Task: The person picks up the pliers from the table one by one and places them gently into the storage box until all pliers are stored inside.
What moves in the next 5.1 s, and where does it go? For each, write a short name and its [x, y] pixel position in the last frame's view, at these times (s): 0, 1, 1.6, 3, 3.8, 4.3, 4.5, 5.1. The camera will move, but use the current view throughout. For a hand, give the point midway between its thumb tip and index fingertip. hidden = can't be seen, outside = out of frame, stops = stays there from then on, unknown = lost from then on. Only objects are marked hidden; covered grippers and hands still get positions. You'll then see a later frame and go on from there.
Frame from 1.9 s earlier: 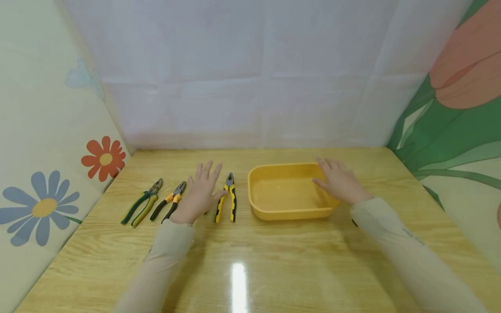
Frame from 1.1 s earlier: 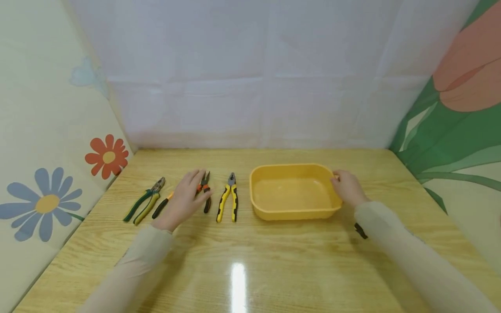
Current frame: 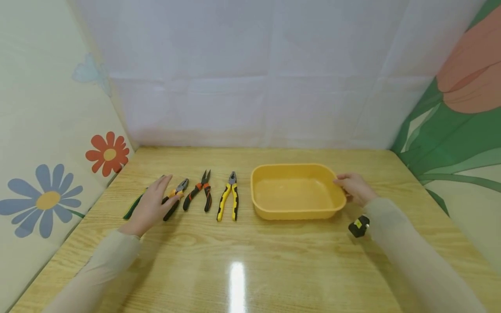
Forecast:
green-handled pliers: [139, 202] [149, 195] [148, 195] [146, 193] [147, 187] [156, 187] [159, 186] [169, 188]
left hand: [177, 187] [159, 193] [153, 196] [155, 198] [155, 195] [162, 198] [164, 199] [175, 199]

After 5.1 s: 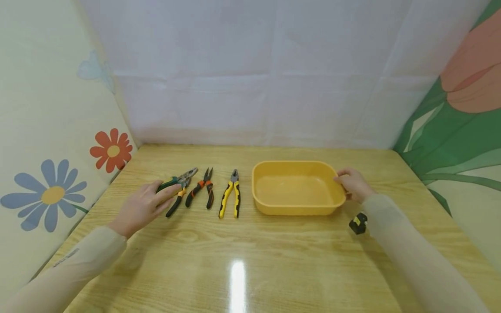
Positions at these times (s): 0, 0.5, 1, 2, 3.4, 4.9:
green-handled pliers: [173, 183] [183, 183] [194, 182] [208, 182] [231, 183] [255, 181]
left hand: [178, 196] [187, 197] [199, 196] [211, 196] [235, 195] [261, 192]

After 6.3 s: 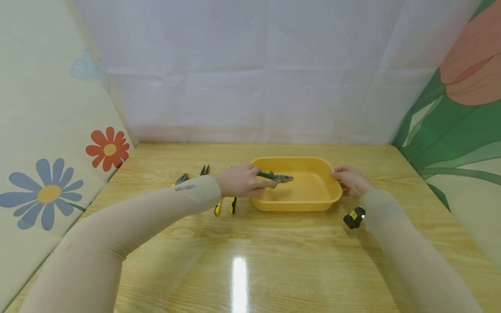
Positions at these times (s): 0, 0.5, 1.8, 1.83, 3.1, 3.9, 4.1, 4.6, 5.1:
green-handled pliers: [266, 177] [275, 178] [290, 183] [290, 183] [286, 189] stops
left hand: [274, 189] [283, 189] [297, 194] [297, 194] [283, 188] [273, 184] [269, 185] [258, 186] [245, 187]

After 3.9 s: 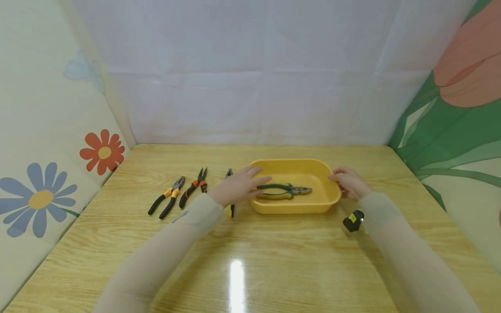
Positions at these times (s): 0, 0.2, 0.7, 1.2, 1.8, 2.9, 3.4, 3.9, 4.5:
left hand: [272, 187] [268, 187] [257, 188] [244, 190] [227, 192] [201, 193] [192, 194] [186, 197] [183, 206]

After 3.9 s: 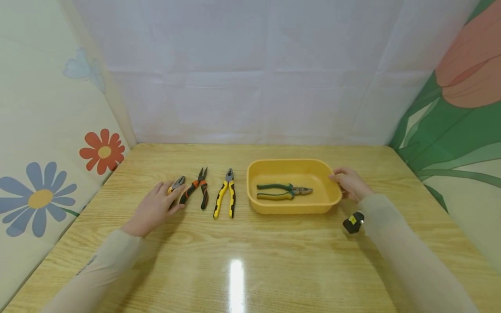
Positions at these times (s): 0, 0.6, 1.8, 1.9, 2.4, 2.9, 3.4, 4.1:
black and orange combination pliers: [171, 191] [169, 193] [169, 191] [168, 191] [166, 189] [170, 184] [179, 183] [189, 183]
left hand: [187, 197] [183, 206] [179, 197] [179, 197] [179, 194] [180, 190] [188, 191] [197, 191]

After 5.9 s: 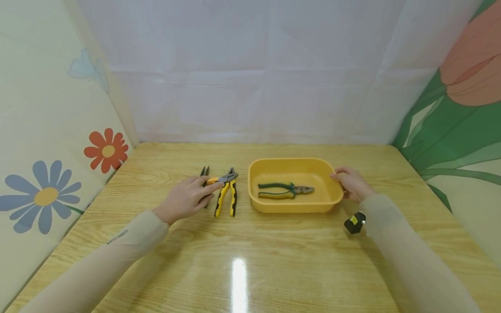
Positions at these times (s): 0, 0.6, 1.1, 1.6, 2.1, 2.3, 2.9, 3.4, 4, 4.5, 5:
black and orange combination pliers: [214, 182] [221, 182] [231, 182] [239, 181] [245, 179] [247, 177] [257, 175] [266, 175] [275, 176] [279, 176] [282, 176]
left hand: [220, 193] [228, 192] [240, 192] [245, 191] [253, 189] [255, 188] [266, 186] [275, 186] [285, 186] [291, 186] [295, 186]

